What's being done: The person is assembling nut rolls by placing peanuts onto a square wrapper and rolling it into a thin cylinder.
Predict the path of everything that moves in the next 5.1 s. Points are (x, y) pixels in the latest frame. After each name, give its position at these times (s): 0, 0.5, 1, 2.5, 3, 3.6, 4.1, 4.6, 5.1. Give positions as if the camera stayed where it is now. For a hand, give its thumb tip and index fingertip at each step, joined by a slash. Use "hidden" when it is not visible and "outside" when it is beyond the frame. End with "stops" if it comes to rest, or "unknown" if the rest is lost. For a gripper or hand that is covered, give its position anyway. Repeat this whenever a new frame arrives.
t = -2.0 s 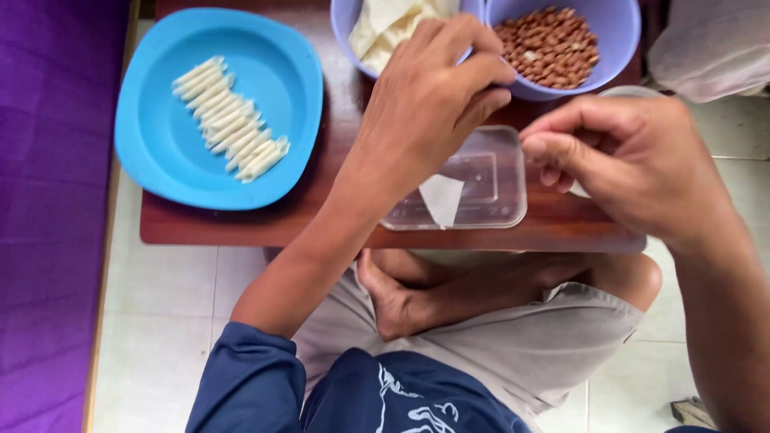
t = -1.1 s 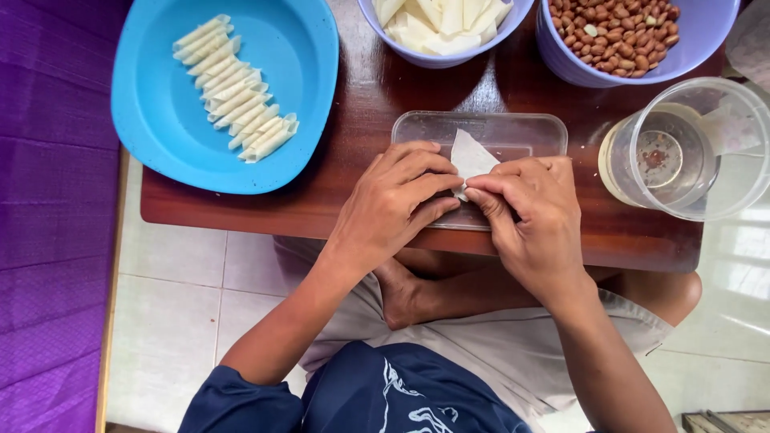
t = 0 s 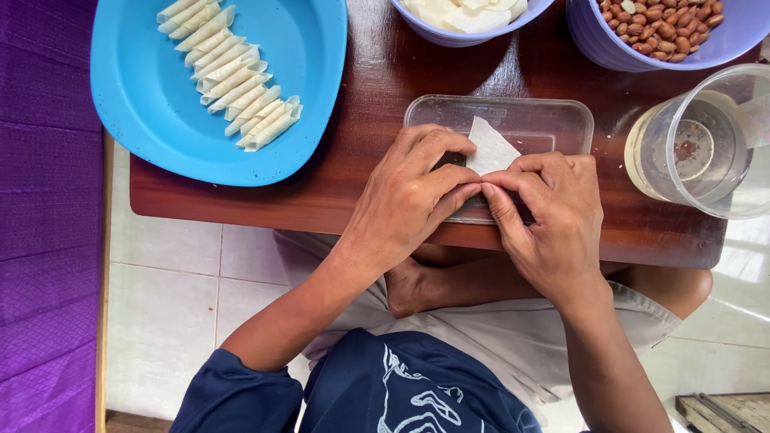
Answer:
white pastry wrapper: (488, 149) (493, 149) (491, 149) (494, 151) (492, 153) (485, 147) (474, 145) (469, 149) (469, 149)
left hand: (475, 188)/(470, 181) (473, 186)/(477, 168) (472, 188)/(473, 178) (476, 185)/(475, 176) (476, 181)/(473, 174) (475, 176)/(472, 167) (473, 174)/(465, 162) stops
right hand: (486, 186)/(487, 177) (489, 192)/(486, 178) (488, 188)/(488, 173) (492, 182)/(494, 170) (493, 185)/(494, 169) (499, 171)/(491, 164) (496, 154)/(488, 154) (495, 159)/(491, 154) (510, 166)/(479, 152)

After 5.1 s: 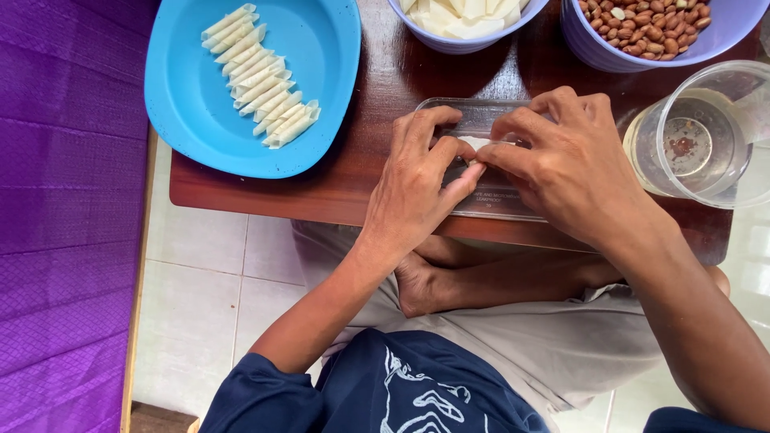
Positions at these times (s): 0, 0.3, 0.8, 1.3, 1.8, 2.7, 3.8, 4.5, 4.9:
white pastry wrapper: (474, 144) (474, 148) (472, 144) (463, 137) (457, 144) (462, 145) (538, 215) (552, 179) (528, 171)
left hand: (477, 167)/(469, 158) (476, 165)/(469, 164) (473, 167)/(465, 158) (465, 162)/(457, 158) (461, 163)/(451, 161) (440, 138)/(440, 126) (536, 216)/(546, 187) (529, 181)/(534, 179) (515, 178)/(519, 172)
right hand: (514, 161)/(484, 149) (499, 152)/(491, 150) (508, 154)/(477, 143) (489, 146)/(470, 134) (484, 147)/(467, 136) (476, 142)/(470, 134) (533, 202)/(514, 227) (546, 165)/(508, 171) (533, 157)/(495, 160)

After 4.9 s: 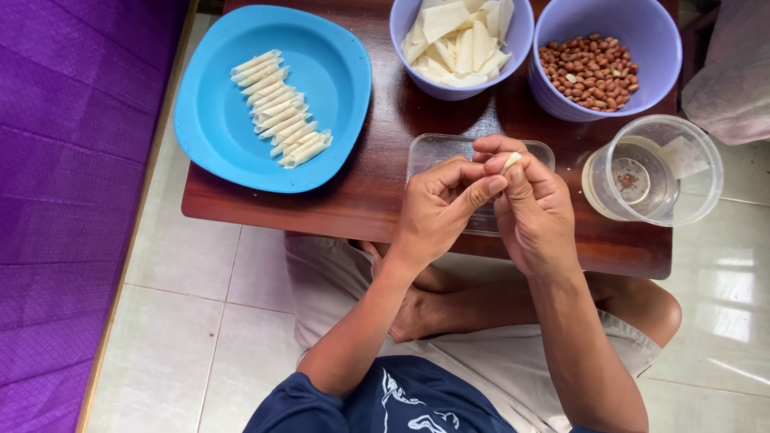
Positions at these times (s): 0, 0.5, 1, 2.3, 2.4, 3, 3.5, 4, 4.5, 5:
white pastry wrapper: (511, 162) (351, 93) (222, 51) hidden hidden (232, 40) stops
white pastry wrapper: hidden hidden hidden hidden hidden outside (474, 16) outside (473, 7) outside
left hand: (499, 181)/(502, 177) (295, 138)/(301, 139) (224, 82)/(221, 62) (228, 52)/(227, 36) (270, 42)/(270, 23) outside outside outside outside (470, 11)/outside
right hand: (512, 165)/(484, 170) (372, 106)/(361, 112) (259, 48)/(253, 54) (394, 26)/outside (469, 5)/outside outside outside outside outside outside

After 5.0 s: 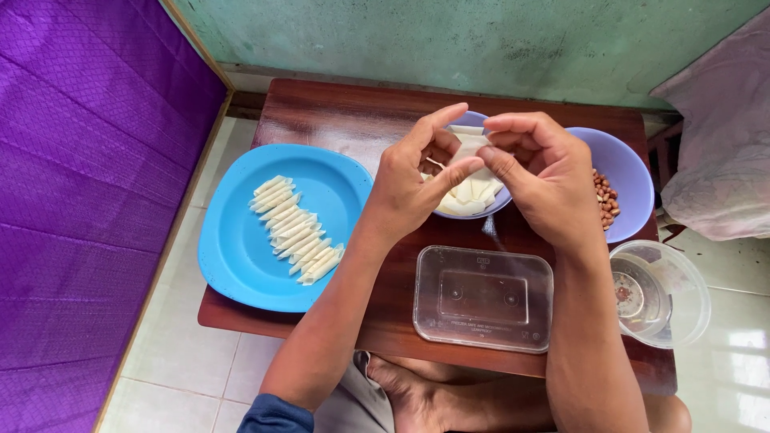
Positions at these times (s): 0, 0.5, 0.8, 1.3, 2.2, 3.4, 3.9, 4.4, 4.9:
white pastry wrapper: (470, 149) (470, 157) (469, 147) (475, 147) (489, 142) (498, 179) (493, 189) (481, 196) (484, 193)
left hand: (476, 164)/(462, 105) (455, 147)/(458, 103) (459, 151)/(451, 94) (462, 155)/(449, 96) (482, 165)/(468, 98) (472, 165)/(472, 110) (476, 172)/(473, 114) (464, 173)/(469, 111) (463, 169)/(457, 107)
right hand: (480, 152)/(486, 122) (483, 146)/(487, 139) (484, 149)/(483, 153) (508, 141)/(496, 123) (502, 154)/(521, 124) (485, 178)/(517, 131) (479, 175)/(483, 171) (468, 180)/(472, 177) (473, 178)/(477, 175)

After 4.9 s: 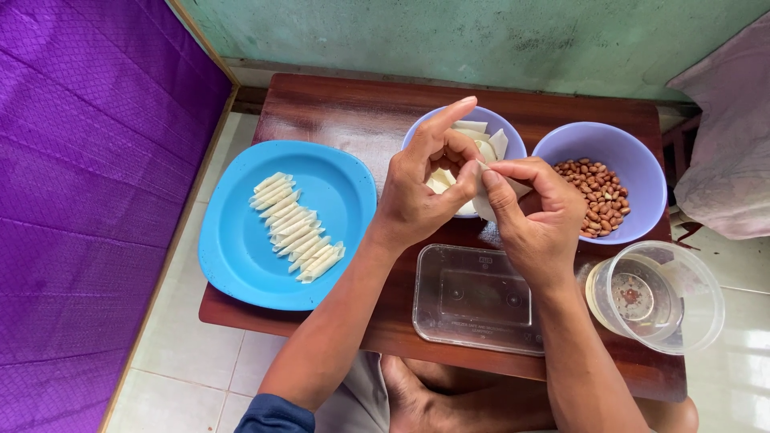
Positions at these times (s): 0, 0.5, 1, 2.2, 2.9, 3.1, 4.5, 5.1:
white pastry wrapper: (494, 189) (495, 162) (479, 133) (476, 152) (482, 158) (485, 156) (503, 244) (498, 272)
left hand: (473, 163)/(467, 99) (468, 144)/(452, 92) (473, 154)/(435, 81) (454, 140)/(446, 91) (477, 157)/(459, 98) (476, 155)/(467, 108) (520, 183)/(528, 152) (473, 273)/(487, 260)
right hand: (483, 173)/(487, 170) (478, 177)/(493, 152) (493, 176)/(504, 148) (500, 167)/(504, 152) (495, 165)/(510, 138) (502, 163)/(501, 150) (512, 298)/(503, 264) (514, 313)/(509, 290)

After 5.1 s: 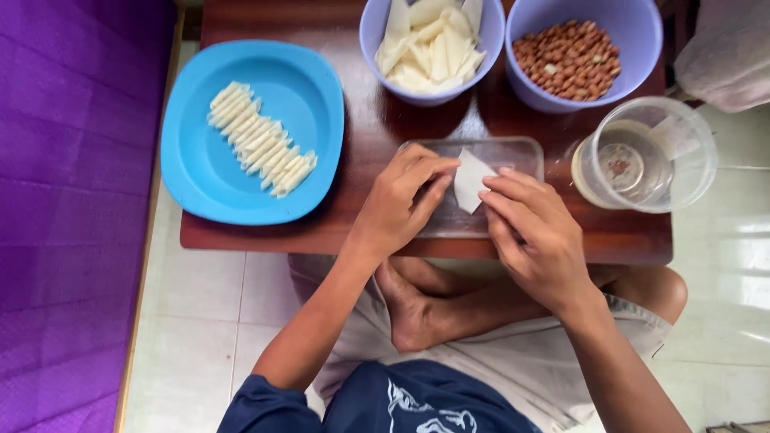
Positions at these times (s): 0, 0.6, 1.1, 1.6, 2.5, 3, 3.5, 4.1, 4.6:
white pastry wrapper: (472, 180) (465, 195) stops
left hand: (446, 185)/(458, 167) (495, 113)/(506, 85) (500, 106)/(500, 88) (500, 105)/(499, 91) (499, 109)/(499, 93) (501, 112)/(509, 93) (499, 105)/(515, 78) (432, 86)/(434, 82) (435, 91)/(438, 94)
right hand: (491, 219)/(483, 195) (597, 70)/(580, 46) (564, 77)/(549, 61) (587, 36)/(567, 33) (551, 48)/(539, 39) (544, 56)/(540, 62) (547, 52)/(542, 41) (484, 89)/(474, 79) (481, 73)/(458, 65)

